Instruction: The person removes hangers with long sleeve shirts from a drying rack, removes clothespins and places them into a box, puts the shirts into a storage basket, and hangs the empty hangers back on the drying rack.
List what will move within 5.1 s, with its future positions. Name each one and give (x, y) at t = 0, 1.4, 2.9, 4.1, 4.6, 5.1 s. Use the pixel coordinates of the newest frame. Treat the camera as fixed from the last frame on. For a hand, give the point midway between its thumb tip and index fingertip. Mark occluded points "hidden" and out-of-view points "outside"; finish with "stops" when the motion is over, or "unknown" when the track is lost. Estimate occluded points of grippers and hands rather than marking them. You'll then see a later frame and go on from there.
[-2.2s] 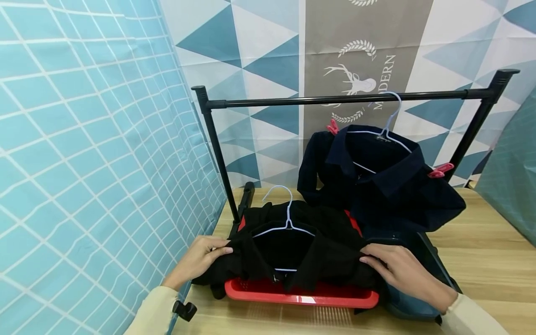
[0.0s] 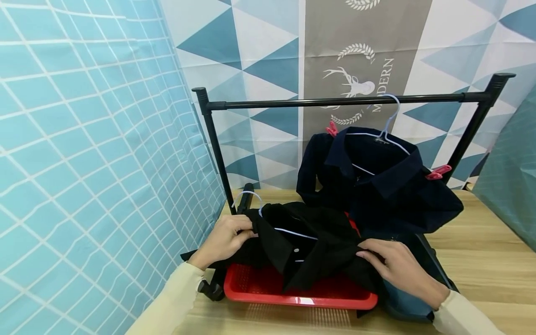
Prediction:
right hand: (355, 256) (343, 250) (345, 253) (339, 244) (336, 251) (334, 258)

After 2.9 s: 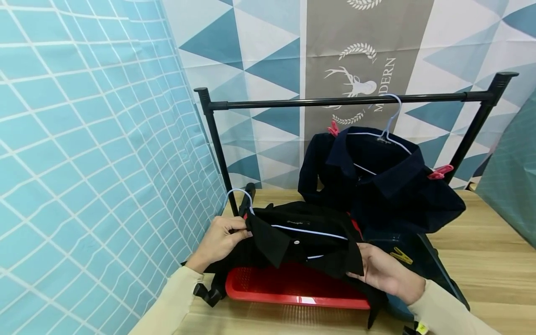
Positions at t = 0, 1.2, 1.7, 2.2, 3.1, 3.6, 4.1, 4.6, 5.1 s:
light blue wire hanger: (266, 227) (269, 228) (268, 228) (270, 230) (274, 233) (287, 232) (301, 227) (311, 225) (316, 223)
right hand: (346, 253) (340, 244) (338, 251) (335, 257) (334, 250) (353, 243) (370, 239) (381, 238) (388, 237)

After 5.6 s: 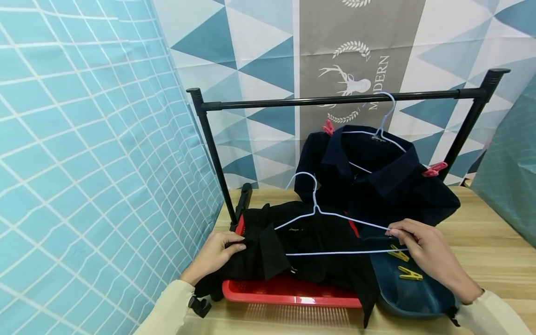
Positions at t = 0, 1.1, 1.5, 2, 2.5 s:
light blue wire hanger: (317, 221) (331, 215) (342, 199) (344, 196) (363, 184)
left hand: (241, 246) (237, 249) (228, 250) (224, 257) (226, 259)
right hand: (390, 234) (409, 228) (413, 225) (416, 223) (440, 218)

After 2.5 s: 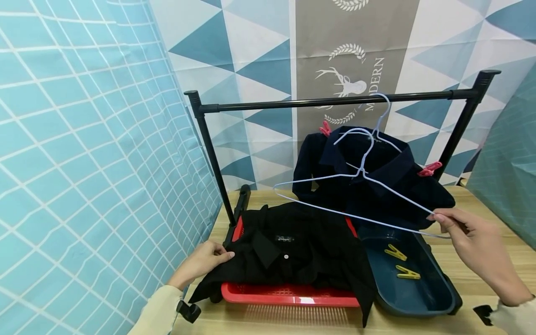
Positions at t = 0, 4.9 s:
light blue wire hanger: (360, 184) (432, 147)
left hand: (225, 261) (212, 273)
right hand: (435, 216) (464, 212)

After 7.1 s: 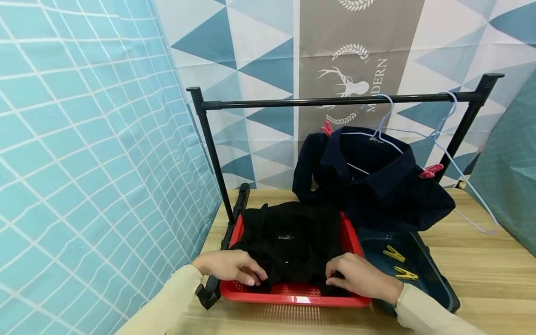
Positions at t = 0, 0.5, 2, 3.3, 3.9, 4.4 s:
left hand: (255, 283) (234, 250) (243, 214) (241, 268) (243, 226) (243, 215)
right hand: (324, 286) (334, 254) (332, 213) (340, 272) (329, 233) (318, 213)

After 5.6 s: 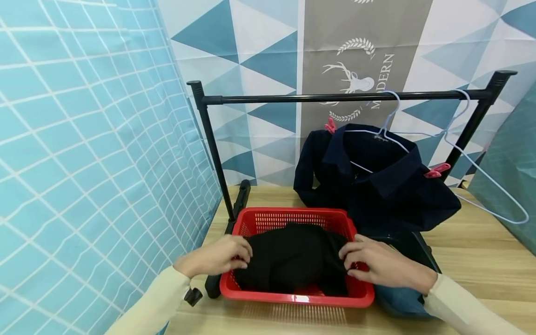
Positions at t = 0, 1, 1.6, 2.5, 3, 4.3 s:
left hand: (243, 267) (249, 274) (230, 247) (227, 256) stops
right hand: (344, 275) (342, 287) (364, 254) (389, 235) (419, 211) (449, 198)

